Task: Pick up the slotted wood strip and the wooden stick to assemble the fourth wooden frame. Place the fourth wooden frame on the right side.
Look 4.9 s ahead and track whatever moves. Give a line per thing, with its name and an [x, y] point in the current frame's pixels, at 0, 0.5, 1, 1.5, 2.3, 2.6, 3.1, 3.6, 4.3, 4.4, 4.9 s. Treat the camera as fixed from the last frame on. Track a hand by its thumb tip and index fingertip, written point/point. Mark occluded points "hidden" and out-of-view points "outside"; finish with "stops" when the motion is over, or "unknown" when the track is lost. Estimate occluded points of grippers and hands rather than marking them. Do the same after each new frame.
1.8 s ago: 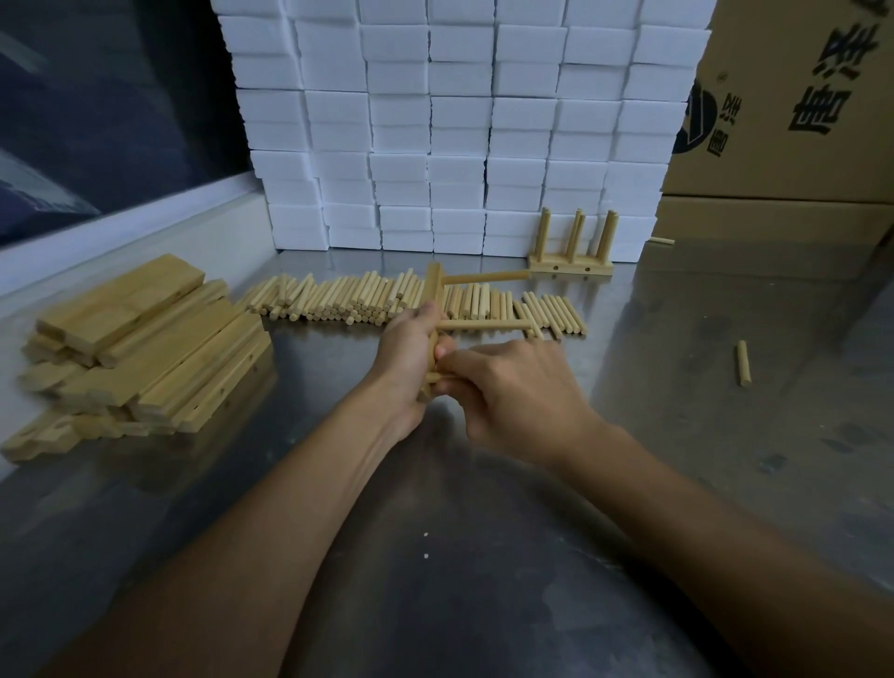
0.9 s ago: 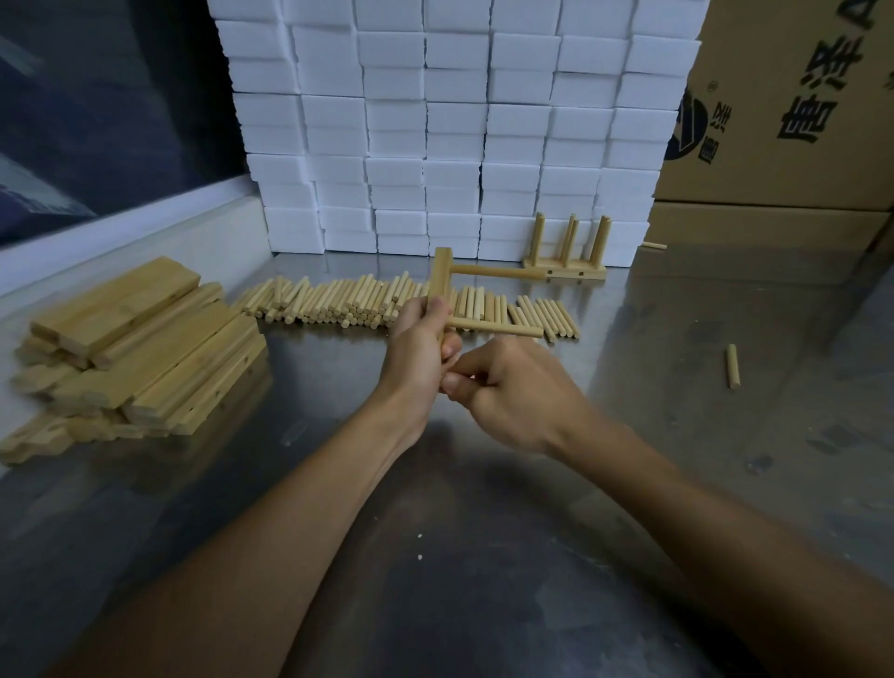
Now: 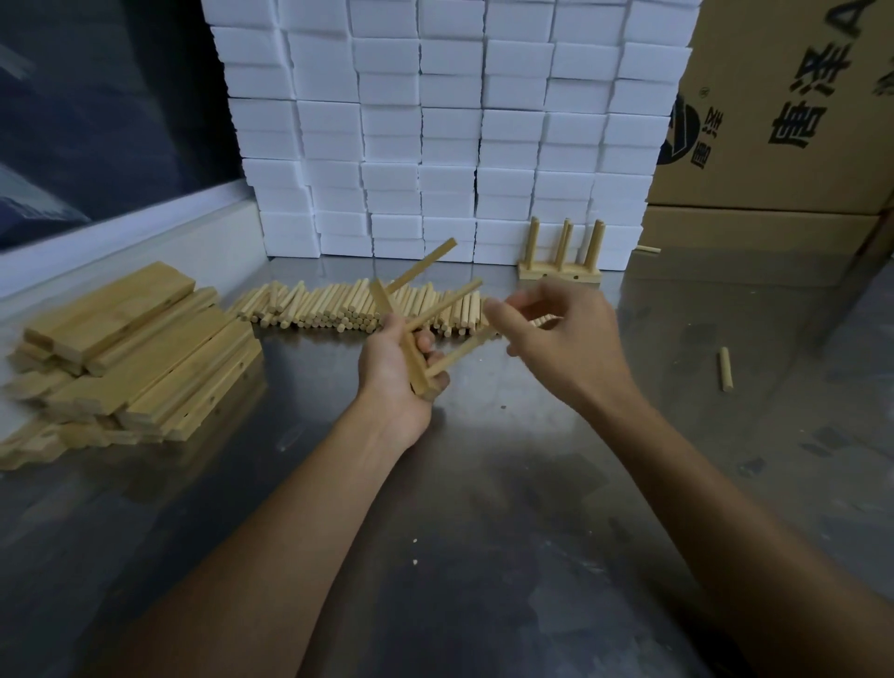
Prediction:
wooden frame with pegs: [402, 340] [411, 321] [449, 335] [472, 343] [567, 288] [569, 294] [560, 286] stops
wooden stick: [464, 348] [495, 319] [522, 293] [546, 298] [620, 246] [611, 252] [603, 250] [599, 245] [595, 252] stops
left hand: [395, 311]/[428, 319] [409, 305]/[428, 308] [427, 329]/[423, 318] [443, 343]/[440, 330] [444, 361]/[444, 363] [444, 356]/[446, 357] [444, 357]/[443, 358] [445, 356]/[444, 358] [451, 368]/[445, 368] [449, 367]/[443, 366] [378, 349]/[370, 350]
right hand: [484, 300]/[504, 309] [452, 356]/[461, 366] [515, 331]/[513, 330] [472, 351]/[459, 318] [579, 297]/[559, 283] [579, 295]/[562, 285] [565, 283]/[558, 278] [558, 281]/[553, 277] [498, 345]/[485, 348] [499, 350]/[488, 350] [497, 358]/[484, 356]

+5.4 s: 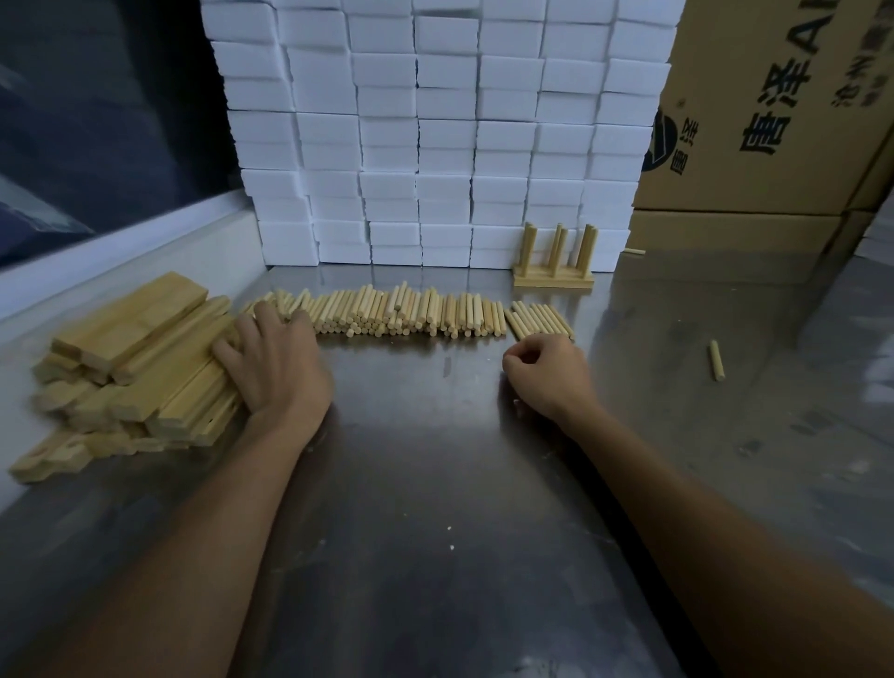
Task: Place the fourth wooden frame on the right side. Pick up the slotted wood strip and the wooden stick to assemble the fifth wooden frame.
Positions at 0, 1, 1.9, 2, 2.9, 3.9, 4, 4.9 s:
wood strip with three holes: hidden [293, 370] [419, 324] [425, 323] [433, 346] [441, 348] [441, 351] [433, 358]
wooden stick: hidden hidden hidden hidden [517, 324] [533, 315] [529, 311] [475, 328]
left hand: [293, 354]/[300, 330] [342, 312]/[365, 292] [407, 321]/[398, 300] [419, 328]/[436, 319] [427, 341]/[442, 333] [448, 323]/[449, 334] [450, 314]/[449, 336] [459, 327]/[473, 306]
right hand: [509, 356]/[502, 359] [504, 355]/[497, 358] [435, 365]/[425, 348] [441, 358]/[426, 350] [515, 329]/[526, 337] [539, 324]/[520, 319] [538, 305]/[517, 332] [475, 326]/[476, 329]

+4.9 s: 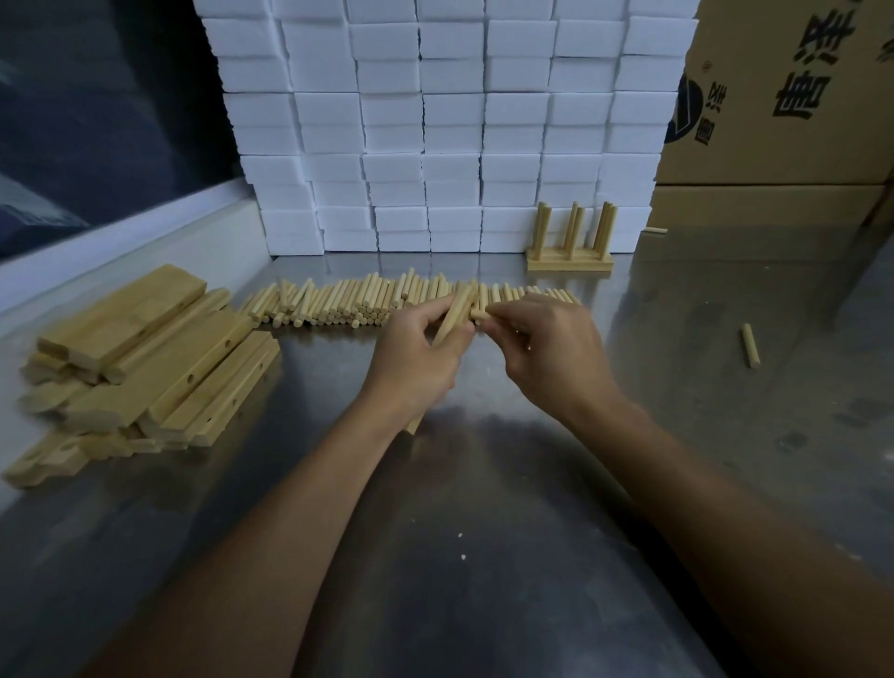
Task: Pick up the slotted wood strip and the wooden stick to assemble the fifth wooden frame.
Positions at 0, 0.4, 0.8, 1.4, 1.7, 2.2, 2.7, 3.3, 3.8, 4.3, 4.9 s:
wood strip with three holes: [440, 350] [443, 348] [446, 344] [454, 343] [452, 346] [461, 348] [423, 349] [422, 348] [422, 348] [420, 346] [431, 346]
wooden stick: [485, 316] [485, 306] [489, 308] [494, 309] [506, 307] [524, 303] [463, 277] [456, 273] [458, 275] [453, 268] [492, 285]
wooden stick: hidden hidden hidden hidden hidden hidden hidden [481, 300] [494, 291] [481, 312] [457, 341]
left hand: [467, 315]/[482, 293] [467, 312]/[473, 284] [471, 316]/[485, 297] [478, 316]/[479, 294] [473, 316]/[475, 283] [489, 322]/[486, 278] [423, 315]/[439, 314] [418, 311]/[432, 312] [421, 311]/[435, 310] [421, 299]/[437, 311] [437, 283]/[458, 310]
right hand: [485, 314]/[486, 317] [492, 306]/[499, 319] [496, 317]/[501, 328] [497, 305]/[497, 330] [496, 311]/[488, 332] [506, 307]/[500, 334] [548, 310]/[542, 333] [472, 318]/[491, 310] [489, 305]/[499, 298] [482, 309]/[481, 321] [453, 341]/[465, 345]

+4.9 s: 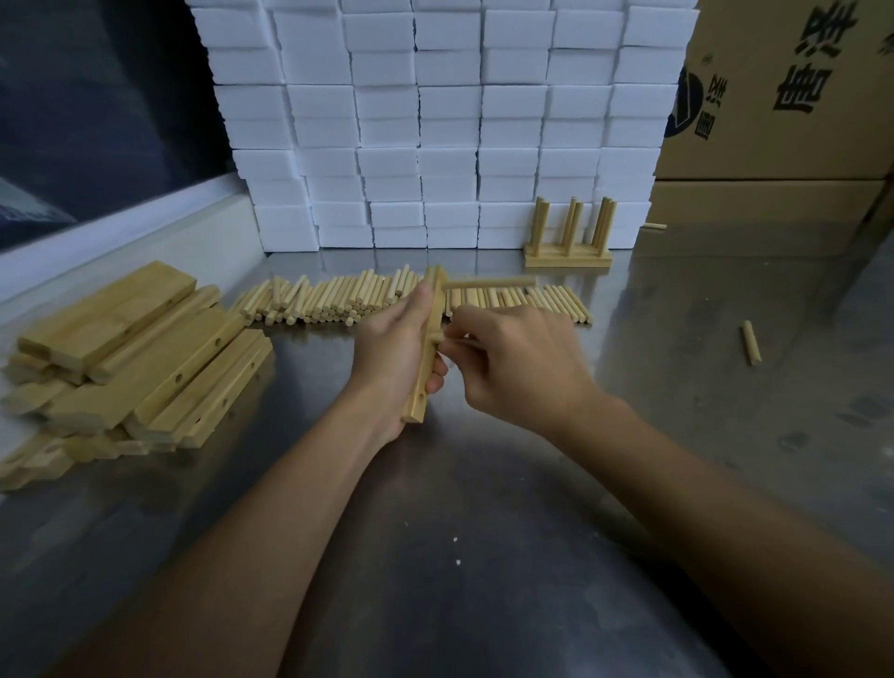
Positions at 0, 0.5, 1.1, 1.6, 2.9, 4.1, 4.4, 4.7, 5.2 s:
wood strip with three holes: [426, 345] [436, 340] [440, 329] [448, 346] [443, 343] [407, 344] [413, 350] stops
wooden stick: [489, 282] [506, 289] [512, 279] [505, 272] [421, 268] [416, 274] [430, 271] [430, 272] [444, 276]
wooden stick: [453, 340] hidden hidden [479, 331] [452, 287] [422, 290] [437, 295] [443, 285] [463, 289]
wooden stick: hidden hidden hidden hidden [510, 303] [438, 358] [429, 364] hidden hidden
left hand: [432, 280]/[454, 308] [440, 277]/[463, 326] [438, 277]/[462, 269] [441, 293]/[464, 300] [419, 327]/[440, 329] [393, 300]/[422, 318] [411, 311]/[437, 317] [415, 323]/[433, 329] [426, 337]/[440, 325]
right hand: [449, 339]/[461, 344] [452, 339]/[462, 360] [456, 327]/[470, 352] [493, 310]/[482, 316] [506, 312]/[521, 303] [441, 348]/[445, 362] [437, 351]/[438, 360] [444, 351]/[439, 362] [435, 364]/[459, 357]

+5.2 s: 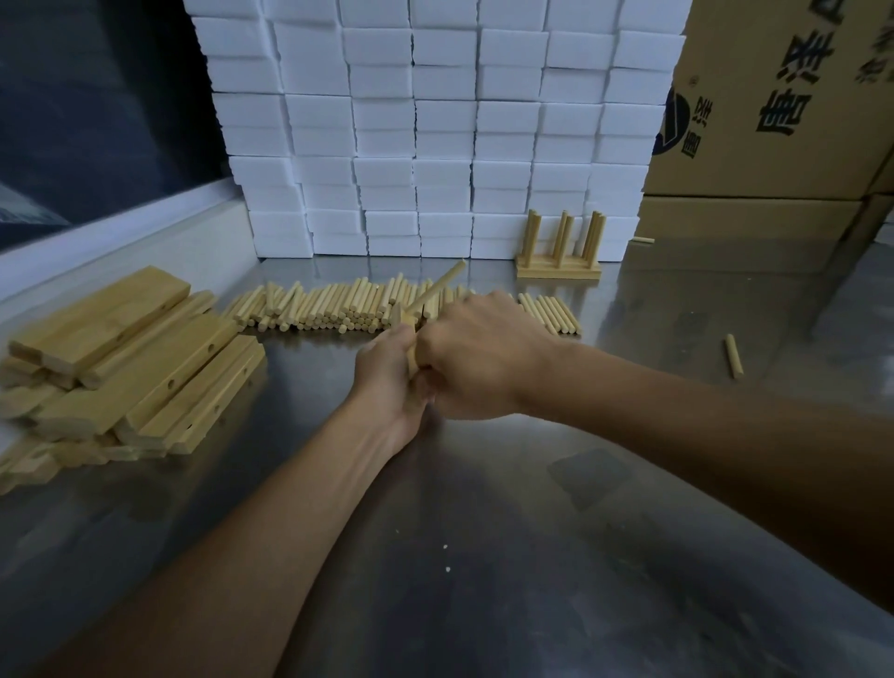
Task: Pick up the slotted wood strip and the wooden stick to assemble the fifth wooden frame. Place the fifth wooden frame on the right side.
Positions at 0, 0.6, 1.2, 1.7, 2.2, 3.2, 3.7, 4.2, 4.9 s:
wood strip with three holes: [409, 354] [423, 354] [412, 347] [438, 340] [464, 333] [492, 336] [580, 282] [558, 282] [562, 279]
wooden stick: [437, 287] [452, 287] [432, 276] [410, 271] [422, 271] [452, 278] [548, 238] [532, 247] [533, 243]
wooden stick: [455, 299] hidden hidden [457, 291] [476, 280] [506, 281] [589, 240] [563, 244] [567, 244]
wooden stick: hidden hidden hidden [514, 314] [536, 288] [564, 289] [633, 243] [602, 244] [603, 246]
left hand: [419, 346]/[433, 334] [425, 341]/[439, 334] [422, 328]/[435, 318] [434, 324]/[441, 322] [433, 325]/[430, 315] [441, 335]/[435, 318] [416, 335]/[423, 338] [422, 334]/[426, 345] [403, 333]/[407, 341]
right hand: [427, 373]/[451, 367] [422, 368]/[453, 364] [425, 354]/[453, 338] [490, 334]/[526, 273] [506, 336]/[505, 330] [489, 341]/[472, 316] [581, 287]/[567, 275] [563, 280]/[551, 279] [531, 280]/[524, 272]

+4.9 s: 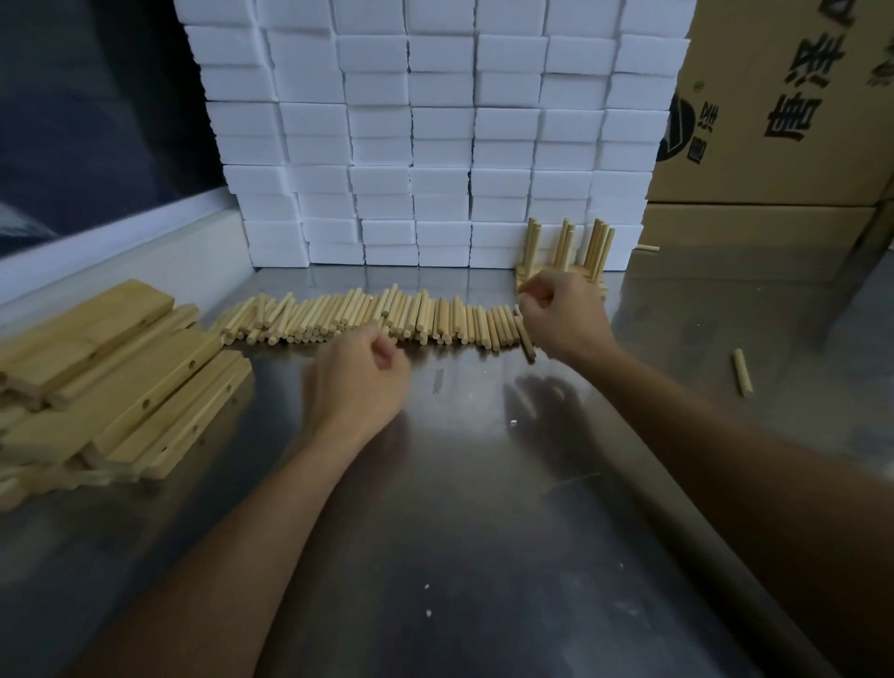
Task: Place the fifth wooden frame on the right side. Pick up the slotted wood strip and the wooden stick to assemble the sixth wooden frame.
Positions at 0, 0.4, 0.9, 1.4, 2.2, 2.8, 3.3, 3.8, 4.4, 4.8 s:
wood strip with three holes: [200, 415] [185, 430] [242, 409] [362, 394] [369, 388] [377, 385] [390, 378] [403, 386] [401, 380] [412, 372]
wooden stick: hidden hidden hidden [456, 319] [453, 293] [518, 321] [494, 327] [451, 329] [452, 333] [455, 337]
left hand: [393, 347]/[397, 356] [287, 377]/[279, 356] [300, 342]/[301, 306] [372, 348]/[352, 326] [392, 340]/[393, 332] [379, 332]/[402, 324] [401, 327]/[419, 334] [429, 333]/[449, 338] [425, 326]/[446, 329] [438, 331]/[459, 354]
right hand: [527, 292]/[520, 284] [528, 338]/[525, 325] [512, 347]/[509, 333] [447, 318]/[461, 304] [460, 307]/[464, 323] [525, 335]/[512, 326] [495, 326]/[487, 333] [443, 334]/[449, 327] [452, 327]/[462, 335] [459, 331]/[464, 363]

